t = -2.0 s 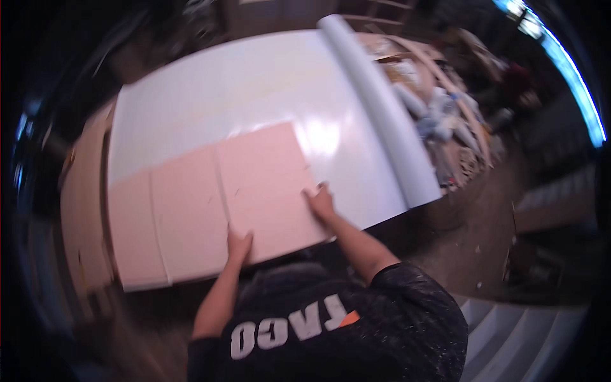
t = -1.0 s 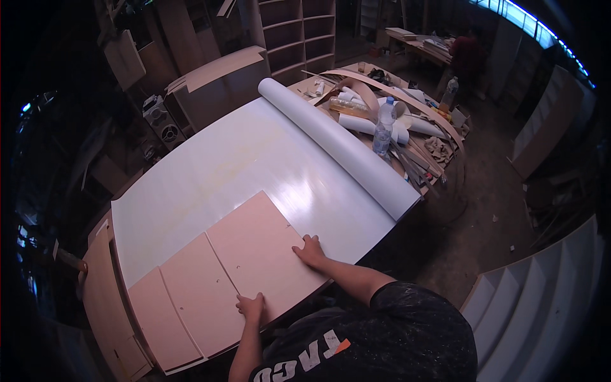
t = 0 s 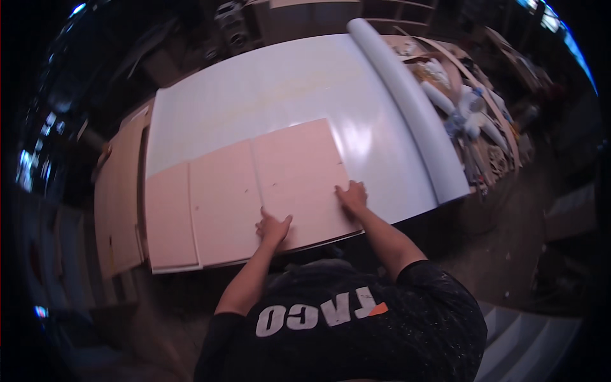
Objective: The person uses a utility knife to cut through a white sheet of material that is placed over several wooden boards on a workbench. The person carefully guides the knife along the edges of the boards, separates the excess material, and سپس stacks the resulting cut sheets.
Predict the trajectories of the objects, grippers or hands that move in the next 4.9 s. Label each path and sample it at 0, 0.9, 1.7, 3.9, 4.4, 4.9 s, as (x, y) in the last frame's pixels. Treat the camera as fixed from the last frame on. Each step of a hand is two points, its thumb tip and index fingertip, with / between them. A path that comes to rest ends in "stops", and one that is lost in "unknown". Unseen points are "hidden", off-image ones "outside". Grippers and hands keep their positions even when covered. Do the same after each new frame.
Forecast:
left hand: (289, 219)/(258, 210) (291, 220)/(260, 211) (293, 233)/(265, 213) (195, 331)/(186, 330) (123, 263)/(113, 254) (124, 262)/(116, 246)

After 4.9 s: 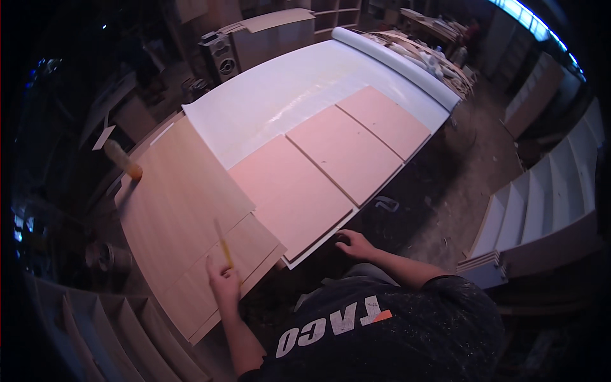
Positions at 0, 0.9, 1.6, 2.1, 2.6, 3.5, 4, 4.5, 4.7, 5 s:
yellow utility knife: (225, 249) (429, 201) (424, 220) (392, 192) (371, 174) (375, 171) (375, 172) (388, 142) (397, 112) (375, 94)
left hand: (237, 274)/(211, 259) (411, 225)/(393, 207) (347, 215)/(347, 200) (334, 206)/(311, 202) (307, 197)/(284, 198) (304, 174)/(281, 169) (317, 170)/(294, 163) (354, 170)/(339, 156) (362, 154)/(346, 142) (383, 133)/(370, 124)
right hand: (338, 245)/(336, 233) (423, 213)/(416, 213) (424, 224)/(425, 232) (396, 199)/(399, 200) (377, 180)/(380, 182) (381, 177)/(387, 180) (380, 178)/(382, 181) (390, 153)/(388, 158) (399, 119)/(399, 124) (379, 101)/(380, 103)

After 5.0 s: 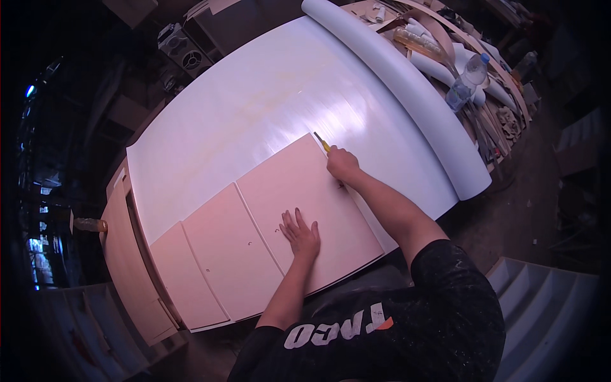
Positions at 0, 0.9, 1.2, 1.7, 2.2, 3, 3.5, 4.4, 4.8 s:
yellow utility knife: (325, 145) (318, 147) (321, 152) (339, 178) (361, 209) (387, 251) (423, 266) (248, 188) (248, 186)
right hand: (332, 157)/(336, 156) (327, 159)/(329, 159) (333, 166)/(333, 165) (350, 191)/(351, 189) (374, 224)/(374, 221) (397, 266)/(398, 262) (429, 278)/(430, 278) (255, 200)/(260, 196) (255, 199)/(259, 196)

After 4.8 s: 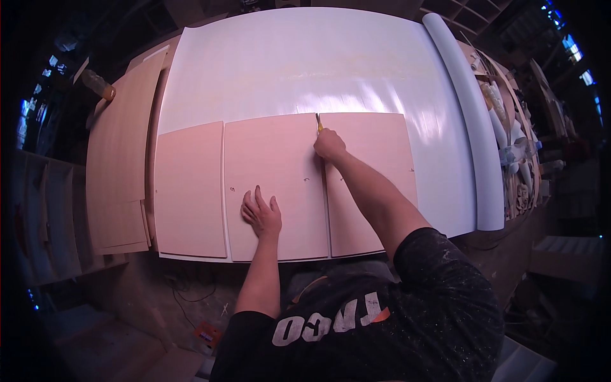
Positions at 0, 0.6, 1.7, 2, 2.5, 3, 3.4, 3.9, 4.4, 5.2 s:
yellow utility knife: (320, 126) (317, 129) (327, 211) (330, 237) (333, 261) (339, 275) (318, 232) (234, 143) (241, 133) (241, 183)
right hand: (321, 142)/(323, 141) (322, 147)/(322, 146) (332, 231)/(334, 226) (336, 256)/(337, 251) (337, 278)/(341, 273) (343, 291)/(347, 288) (319, 247)/(322, 250) (235, 153)/(244, 157) (241, 145)/(248, 144) (242, 197)/(249, 197)

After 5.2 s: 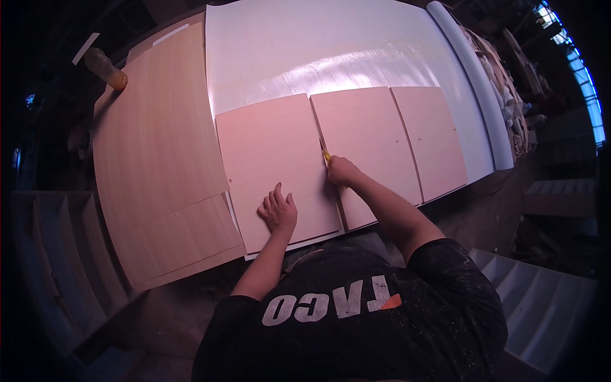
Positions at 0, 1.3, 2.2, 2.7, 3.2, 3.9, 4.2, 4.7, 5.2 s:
yellow utility knife: (326, 155) (379, 237) (278, 108) (220, 116) (221, 116) (236, 112) (255, 105) (291, 97) (313, 94)
left hand: (289, 196)/(278, 183) (280, 186)/(265, 176) (299, 155)/(280, 151) (303, 159)/(281, 158) (303, 160)/(280, 158) (301, 161)/(279, 158) stops
right hand: (331, 168)/(334, 168) (383, 248)/(386, 247) (295, 110)/(297, 109) (235, 111)/(235, 110) (235, 110)/(235, 110) (253, 106)/(249, 107) (273, 100)/(269, 101) (311, 92)/(306, 93) (334, 90)/(327, 90)

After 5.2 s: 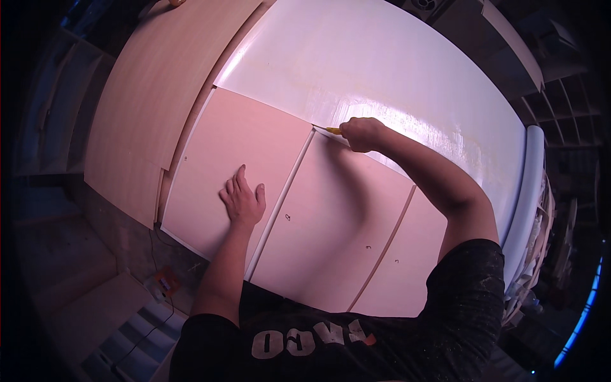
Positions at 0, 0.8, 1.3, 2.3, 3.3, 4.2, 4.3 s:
yellow utility knife: (331, 130) (357, 144) (386, 162) (422, 186) (438, 197) (471, 219) (472, 219)
left hand: (260, 186)/(241, 167) (256, 185)/(238, 166) (251, 183)/(235, 164) (249, 182)/(232, 164) (245, 182)/(230, 163) (240, 179)/(227, 162) (240, 179)/(227, 162)
right hand: (355, 142)/(350, 136) (381, 157)/(375, 151) (407, 174)/(402, 170) (441, 197)/(435, 192) (457, 208)/(451, 204) (483, 228)/(479, 225) (483, 228)/(480, 226)

